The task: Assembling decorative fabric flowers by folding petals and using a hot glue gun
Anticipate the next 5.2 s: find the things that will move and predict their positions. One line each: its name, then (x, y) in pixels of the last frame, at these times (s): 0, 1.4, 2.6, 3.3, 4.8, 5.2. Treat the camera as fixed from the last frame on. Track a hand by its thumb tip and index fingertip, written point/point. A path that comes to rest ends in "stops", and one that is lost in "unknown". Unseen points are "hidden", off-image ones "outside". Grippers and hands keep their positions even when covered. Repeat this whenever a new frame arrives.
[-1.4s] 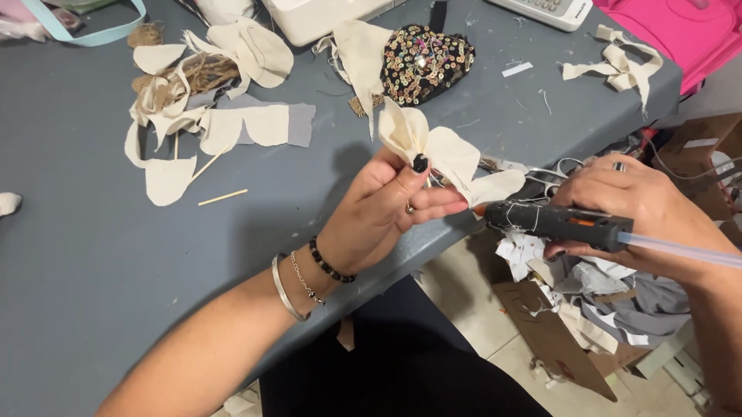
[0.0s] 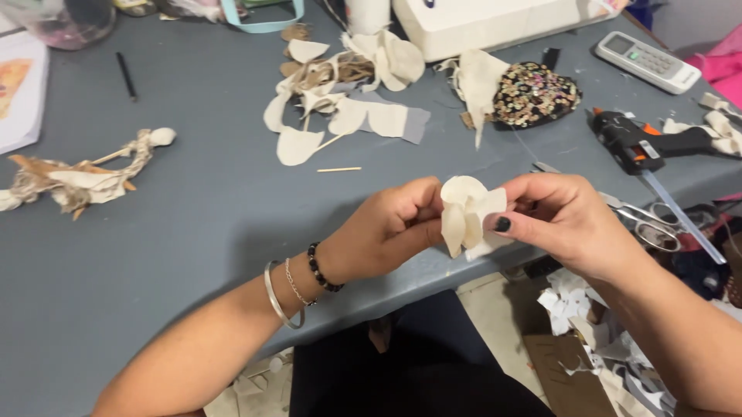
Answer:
cream fabric flower: (471, 215) (403, 245) (425, 220) (388, 249) (383, 271) (380, 252)
left hand: (451, 226)/(454, 221) (386, 236)/(391, 226) (386, 234)/(397, 218) (366, 252)/(368, 245) (363, 255)/(379, 246) (359, 243)/(366, 240)
right hand: (497, 223)/(485, 212) (426, 221)/(400, 211) (419, 241)/(430, 175) (403, 276)/(399, 210) (406, 250)/(395, 248) (410, 259)/(391, 244)

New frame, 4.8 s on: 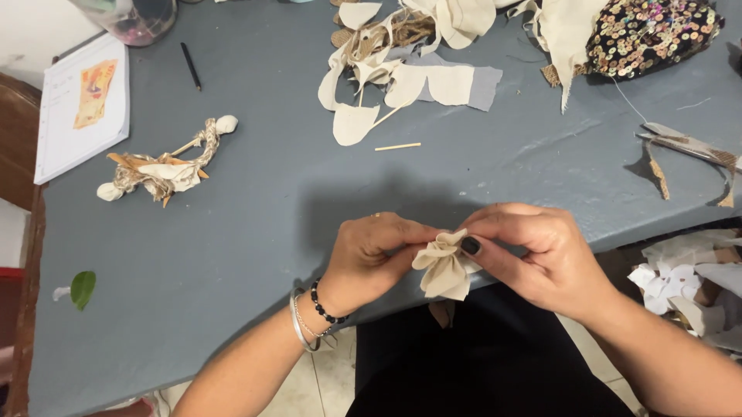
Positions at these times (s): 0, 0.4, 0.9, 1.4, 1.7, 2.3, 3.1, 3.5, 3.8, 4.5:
cream fabric flower: (446, 264) (443, 242) (460, 266) (450, 264) (447, 258) (445, 230) (442, 237) (451, 236) (456, 235) (465, 235)
left hand: (425, 244)/(441, 236) (420, 232)/(427, 229) (432, 247)/(439, 242) (426, 249)/(432, 237) (429, 249)/(441, 238) (422, 232)/(418, 217) (423, 238)/(419, 226) (428, 239)/(431, 229) (429, 239)/(434, 228) (424, 254)/(431, 240)
right hand: (473, 243)/(460, 240) (477, 251)/(455, 232) (470, 233)/(462, 237) (473, 239)/(455, 243) (469, 238)/(455, 240) (484, 234)/(464, 222) (474, 254)/(450, 222) (444, 246)/(454, 220) (448, 247)/(459, 226) (451, 254)/(465, 230)

